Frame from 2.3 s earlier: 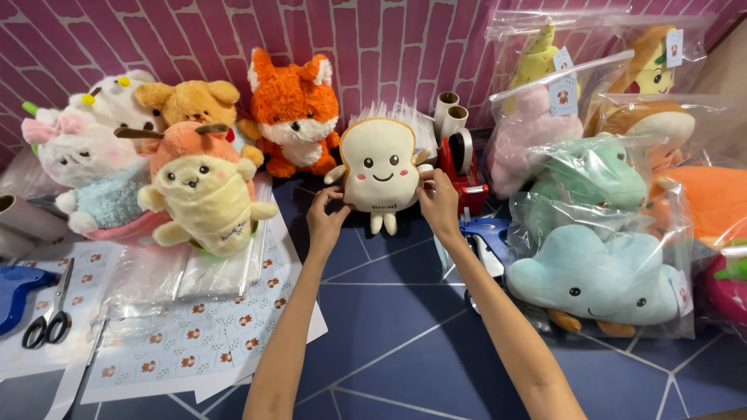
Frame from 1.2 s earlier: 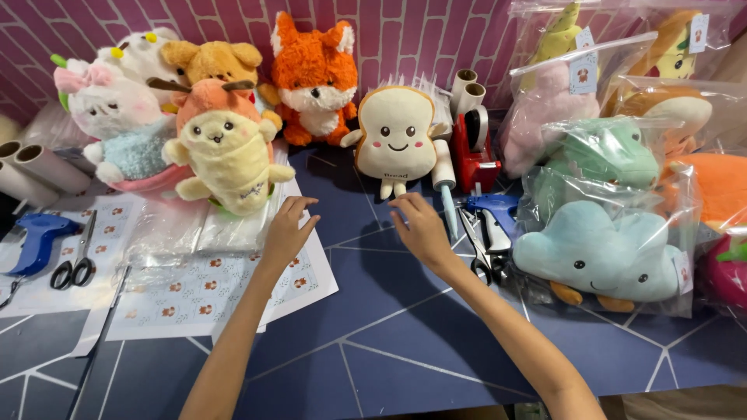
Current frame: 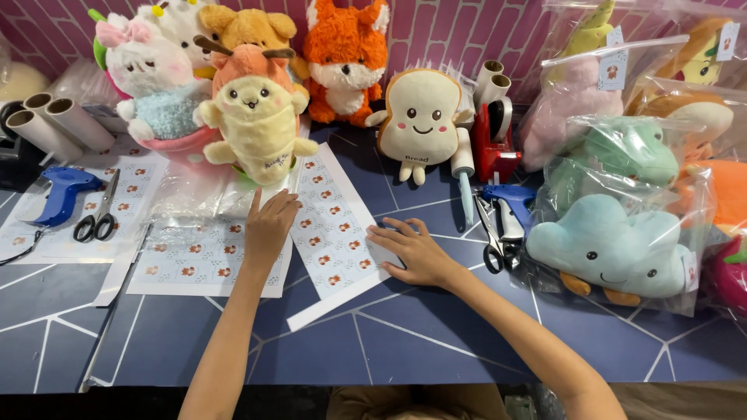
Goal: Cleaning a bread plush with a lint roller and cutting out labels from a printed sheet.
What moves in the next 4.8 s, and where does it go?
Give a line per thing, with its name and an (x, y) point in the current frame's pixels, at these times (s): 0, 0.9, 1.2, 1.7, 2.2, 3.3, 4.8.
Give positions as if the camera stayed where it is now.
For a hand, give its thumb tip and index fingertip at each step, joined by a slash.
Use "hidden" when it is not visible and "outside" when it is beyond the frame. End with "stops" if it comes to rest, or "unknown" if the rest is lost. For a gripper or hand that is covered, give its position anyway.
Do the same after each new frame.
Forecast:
notched printed label sheet: (331, 228) (388, 223) (398, 219) (400, 217) (399, 216) (380, 132) (408, 123)
left hand: (294, 211)/(298, 205) (315, 219)/(305, 203) (336, 231)/(314, 205) (348, 238)/(322, 192) (343, 231)/(318, 198) (319, 169)/(310, 158) (370, 191)/(363, 189)
right hand: (384, 264)/(369, 239) (441, 256)/(432, 227) (453, 245)/(441, 224) (435, 261)/(443, 223) (434, 261)/(443, 224) (465, 176)/(498, 144) (421, 203)/(416, 194)

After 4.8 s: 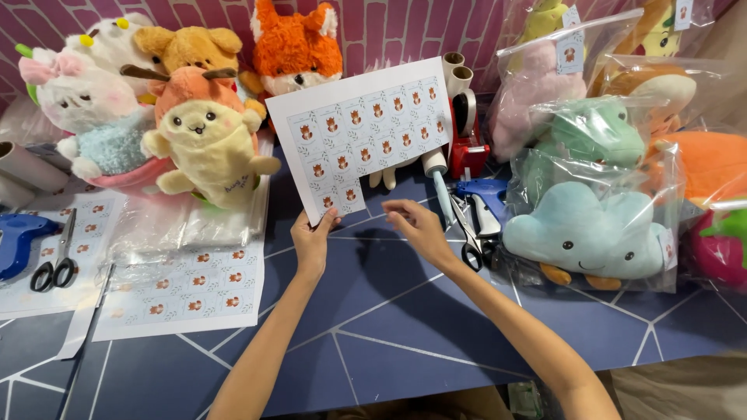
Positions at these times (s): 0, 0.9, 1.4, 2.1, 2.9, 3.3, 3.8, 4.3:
notched printed label sheet: (365, 132) (365, 128) (367, 132) (365, 130) (357, 124) (310, 99) (368, 108) (337, 85)
black-handled scissors: (473, 243) (465, 244) (424, 253) (403, 247) (400, 248) (407, 239) (413, 238) (418, 233)
left hand: (335, 206)/(328, 204) (336, 203)/(328, 203) (336, 205)/(329, 204) (336, 204)/(329, 204) (316, 201)/(311, 196) (294, 190)/(288, 188) (346, 191)/(340, 187) (329, 173)/(324, 168)
right hand: (388, 213)/(383, 204) (470, 264)/(475, 252) (437, 274)/(435, 260) (421, 260)/(430, 258) (414, 255)/(412, 261) (414, 248)/(409, 255) (404, 252)/(414, 259) (408, 249)/(415, 256)

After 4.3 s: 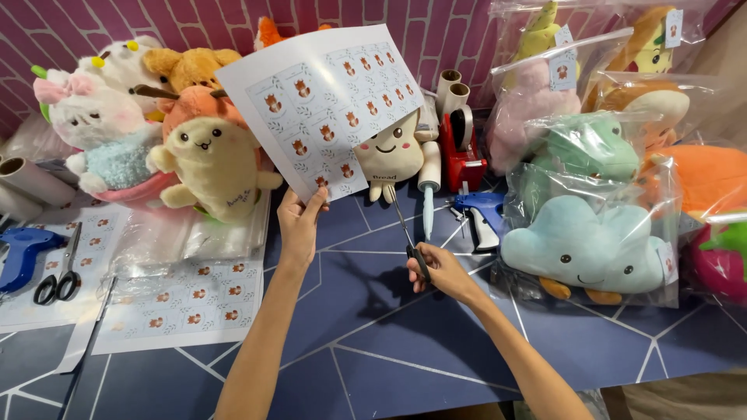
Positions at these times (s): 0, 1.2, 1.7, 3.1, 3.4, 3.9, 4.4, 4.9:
notched printed label sheet: (333, 103) (382, 131) (381, 126) (379, 133) (382, 140) (397, 165) (398, 171) (398, 172)
black-handled scissors: (412, 246) (409, 272) (393, 249) (411, 251) (410, 250) (406, 251) (410, 248) (415, 243)
left hand: (325, 187)/(320, 182) (359, 208)/(353, 204) (359, 206)/(355, 203) (355, 216)/(318, 179) (367, 212)/(358, 202) (391, 228)/(386, 227) (366, 230)/(364, 233) (297, 241)/(295, 243)
right hand: (404, 261)/(412, 268) (401, 284)/(417, 298) (381, 258)/(396, 271) (405, 261)/(411, 277) (402, 259)/(408, 272) (398, 263)/(407, 274) (403, 260)/(410, 272) (406, 255)/(413, 268)

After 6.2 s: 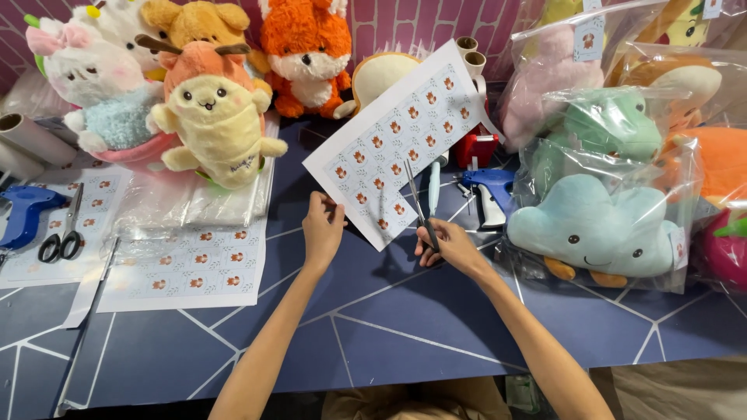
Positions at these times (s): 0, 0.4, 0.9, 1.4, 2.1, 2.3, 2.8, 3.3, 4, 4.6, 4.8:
notched printed label sheet: (398, 140) (380, 124) (379, 116) (382, 106) (376, 86) (373, 85) (368, 75) (401, 107) (414, 108) (422, 108) (422, 108)
black-handled scissors: (424, 218) (423, 217) (423, 218) (422, 222) (429, 217) (428, 216) (436, 209) (437, 207) (431, 209) stops
left hand: (339, 205)/(333, 203) (325, 201)/(331, 189) (335, 197)/(333, 195) (343, 199)/(336, 176) (332, 175)/(321, 151) (332, 179)/(320, 157) (342, 150)/(326, 121) (342, 180)/(324, 161) (354, 183)/(346, 165) (358, 185)/(357, 169) (359, 184)/(357, 168)
right hand: (413, 228)/(420, 241) (413, 228)/(420, 241) (413, 228)/(420, 241) (413, 233)/(419, 242) (420, 226)/(422, 236) (419, 226)/(421, 236) (429, 216)/(424, 227) (429, 216)/(426, 228) (424, 220)/(422, 230) (422, 222)/(422, 232) (419, 225)/(420, 233)

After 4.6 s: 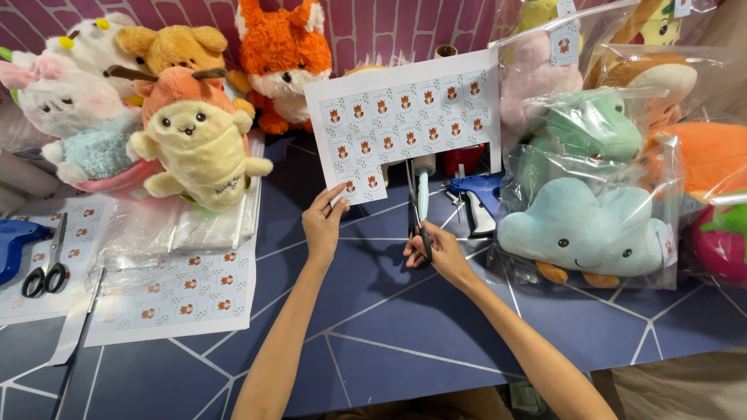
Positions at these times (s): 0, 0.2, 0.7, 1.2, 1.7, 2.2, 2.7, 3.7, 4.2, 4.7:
notched printed label sheet: (404, 121) (403, 121) (383, 101) (392, 100) (391, 100) (391, 101) stops
black-handled scissors: (418, 222) (417, 223) (403, 241) (389, 224) (387, 218) stops
left hand: (344, 200)/(343, 184) (345, 199)/(343, 183) (340, 179)/(336, 163) (353, 182)/(348, 165) (363, 182)/(353, 169) stops
right hand: (410, 235)/(411, 244) (408, 238)/(409, 245) (397, 260)/(404, 260) (381, 236)/(386, 245) (378, 233)/(383, 239) stops

